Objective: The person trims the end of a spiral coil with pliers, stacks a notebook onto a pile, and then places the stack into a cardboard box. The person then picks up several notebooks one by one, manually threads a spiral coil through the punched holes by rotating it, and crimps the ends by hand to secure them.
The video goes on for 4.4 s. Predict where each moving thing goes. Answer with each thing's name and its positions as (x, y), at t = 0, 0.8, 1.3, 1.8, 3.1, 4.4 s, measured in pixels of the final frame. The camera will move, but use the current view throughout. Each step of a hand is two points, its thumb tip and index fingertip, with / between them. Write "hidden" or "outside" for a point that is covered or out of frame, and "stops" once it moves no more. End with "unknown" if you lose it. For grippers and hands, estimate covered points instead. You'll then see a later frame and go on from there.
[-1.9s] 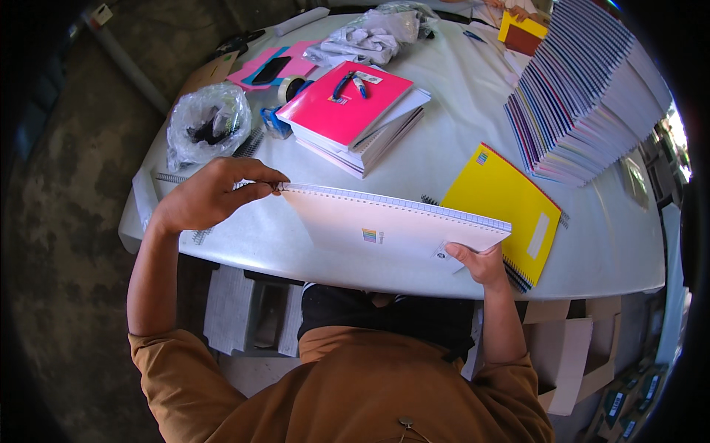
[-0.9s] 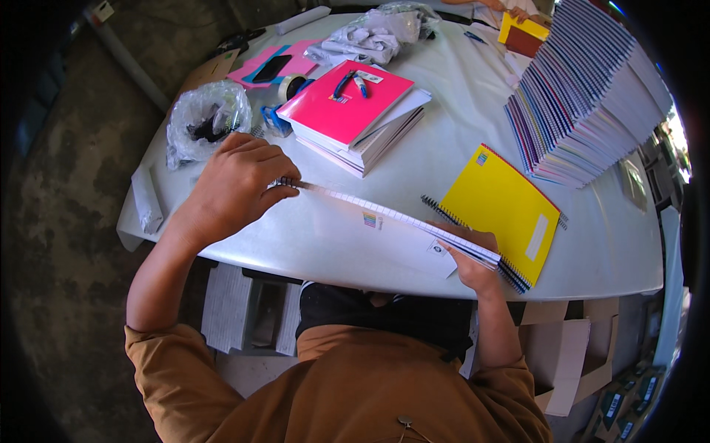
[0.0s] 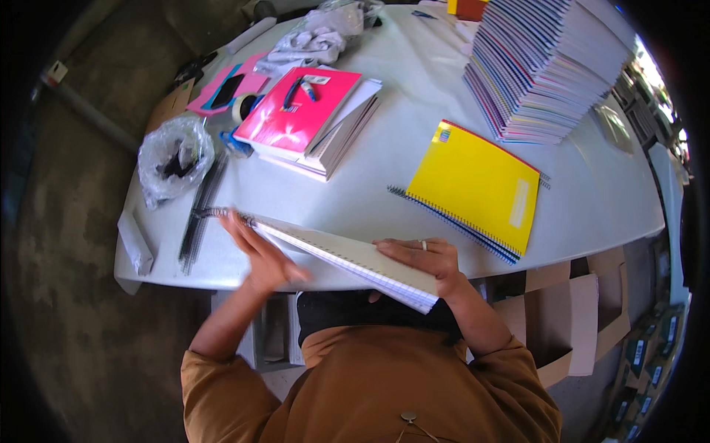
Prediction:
white notebook: (344, 258) (334, 285) (333, 267) (324, 259) (337, 220) (437, 106)
metal spiral coil: (227, 214) hidden hidden (268, 223) (305, 196) (507, 79)
right hand: (393, 273)/(384, 249) (379, 288)/(362, 264) (372, 281)/(359, 258) (362, 279)/(347, 258) (379, 251)/(378, 225) (529, 199)/(542, 167)

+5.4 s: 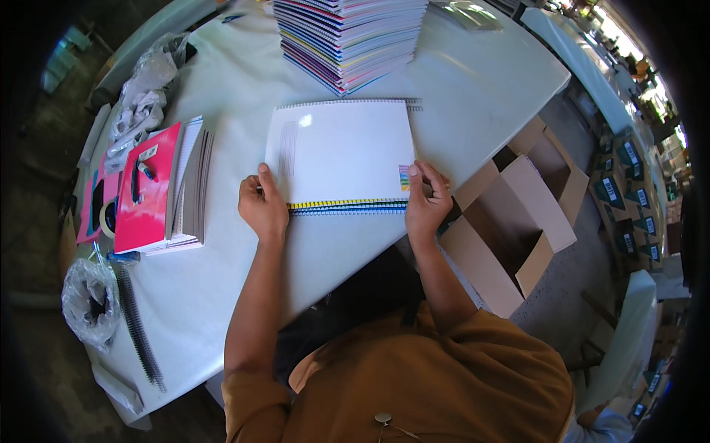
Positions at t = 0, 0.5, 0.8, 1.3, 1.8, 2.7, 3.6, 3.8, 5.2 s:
white notebook: (342, 152) (354, 154) (358, 149) (344, 154) stops
pink notebook: (148, 188) (148, 188) (148, 188) (148, 180) (111, 179) (222, 283) (225, 289) (225, 281) (225, 291)
metal spiral coil: (346, 102) (353, 103) (360, 100) (350, 101) stops
metal spiral coil: hidden hidden hidden hidden hidden hidden (139, 299) (130, 309) (141, 348)
left hand: (265, 167)/(269, 187) (286, 184)/(282, 177) (246, 177)/(238, 171) (160, 204)/(157, 204) (75, 271)/(76, 259) (213, 316)/(206, 309) (141, 305)/(138, 307) (128, 313)/(125, 304) (127, 320)/(139, 324)
right hand: (410, 170)/(417, 164) (428, 164)/(437, 154) (430, 165)/(443, 150) (396, 188)/(411, 166) (345, 189)/(320, 193) (264, 264)/(259, 250) (287, 249)/(273, 236) (289, 241)/(276, 226) (298, 252)/(277, 248)

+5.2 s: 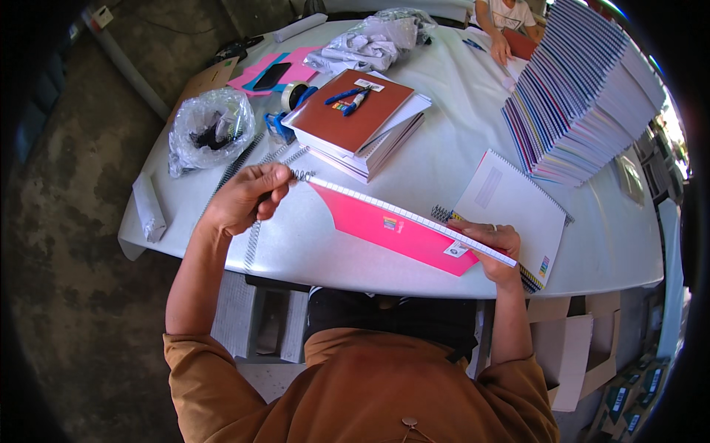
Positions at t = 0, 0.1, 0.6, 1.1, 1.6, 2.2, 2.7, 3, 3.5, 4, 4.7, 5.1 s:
pink notebook: (402, 226) (399, 230) (399, 226) (396, 226) (396, 230) (398, 232) (393, 259) (390, 264) (390, 260) (406, 256) (393, 237) (383, 229)
metal spiral coil: (266, 199) (258, 188) (285, 179) (297, 176) (299, 178) (279, 165) (285, 197) (286, 203) (292, 210) (319, 195) (331, 207) (342, 190)
left hand: (283, 169)/(285, 182) (291, 180)/(287, 171) (303, 186)/(309, 161) (295, 193)/(309, 161) (304, 178)/(307, 147) (351, 245)/(321, 174) (345, 231)/(310, 171) (326, 231)/(255, 180) (361, 301)/(327, 239) (375, 295)/(332, 227) (395, 307)/(390, 257) (420, 305)/(411, 239)
right hand: (464, 245)/(459, 231) (463, 242)/(458, 228) (456, 244)/(456, 233) (457, 246)/(451, 232) (462, 257)/(450, 233) (452, 267)/(452, 239) (437, 281)/(436, 256) (434, 286)/(432, 262) (437, 289)/(436, 264) (435, 284)/(436, 258) (426, 279)/(432, 254) (412, 274)/(417, 247)

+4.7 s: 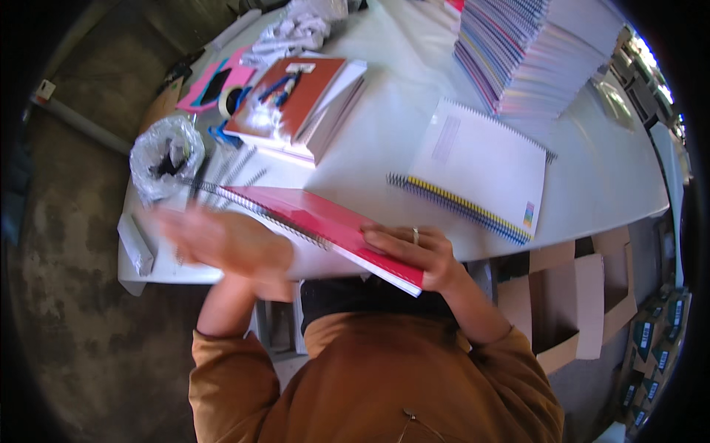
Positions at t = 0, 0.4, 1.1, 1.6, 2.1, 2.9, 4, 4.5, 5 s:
pink notebook: (322, 227) (310, 221) (310, 217) (368, 253) (483, 155) stops
brown notebook: (285, 97) (285, 97) (285, 97) (285, 97) (285, 97) (281, 90) (277, 93) (285, 124) (316, 212)
metal spiral coil: (261, 210) (266, 196) (357, 205) (373, 223) (519, 116) (481, 208) stops
left hand: (355, 293)/(317, 251) (377, 289)/(337, 226) (418, 277)/(411, 206) (398, 244)/(397, 216) (416, 183)/(420, 163) (282, 110)/(277, 114) (287, 118)/(291, 106) (195, 198)/(196, 178) (261, 245)/(243, 213)
right hand: (376, 261)/(367, 235) (359, 258)/(350, 232) (366, 243)/(363, 222) (376, 243)/(368, 211) (537, 224)/(523, 196) (378, 240)/(362, 226) (378, 241)/(362, 226) (433, 167)/(385, 173) (386, 210)/(381, 196)

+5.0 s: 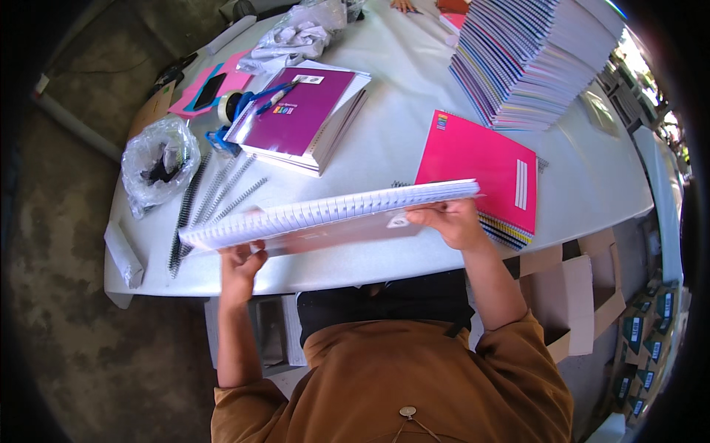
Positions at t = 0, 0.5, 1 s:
brown notebook: (331, 219) (328, 214) (329, 203)
metal spiral coil: (235, 203) (221, 208) (222, 193)
left hand: (268, 253)/(249, 220) (235, 209)/(231, 199) (219, 191)/(230, 208)
right hand: (404, 218)/(400, 204) (403, 203)/(397, 189) (414, 192)/(412, 178)

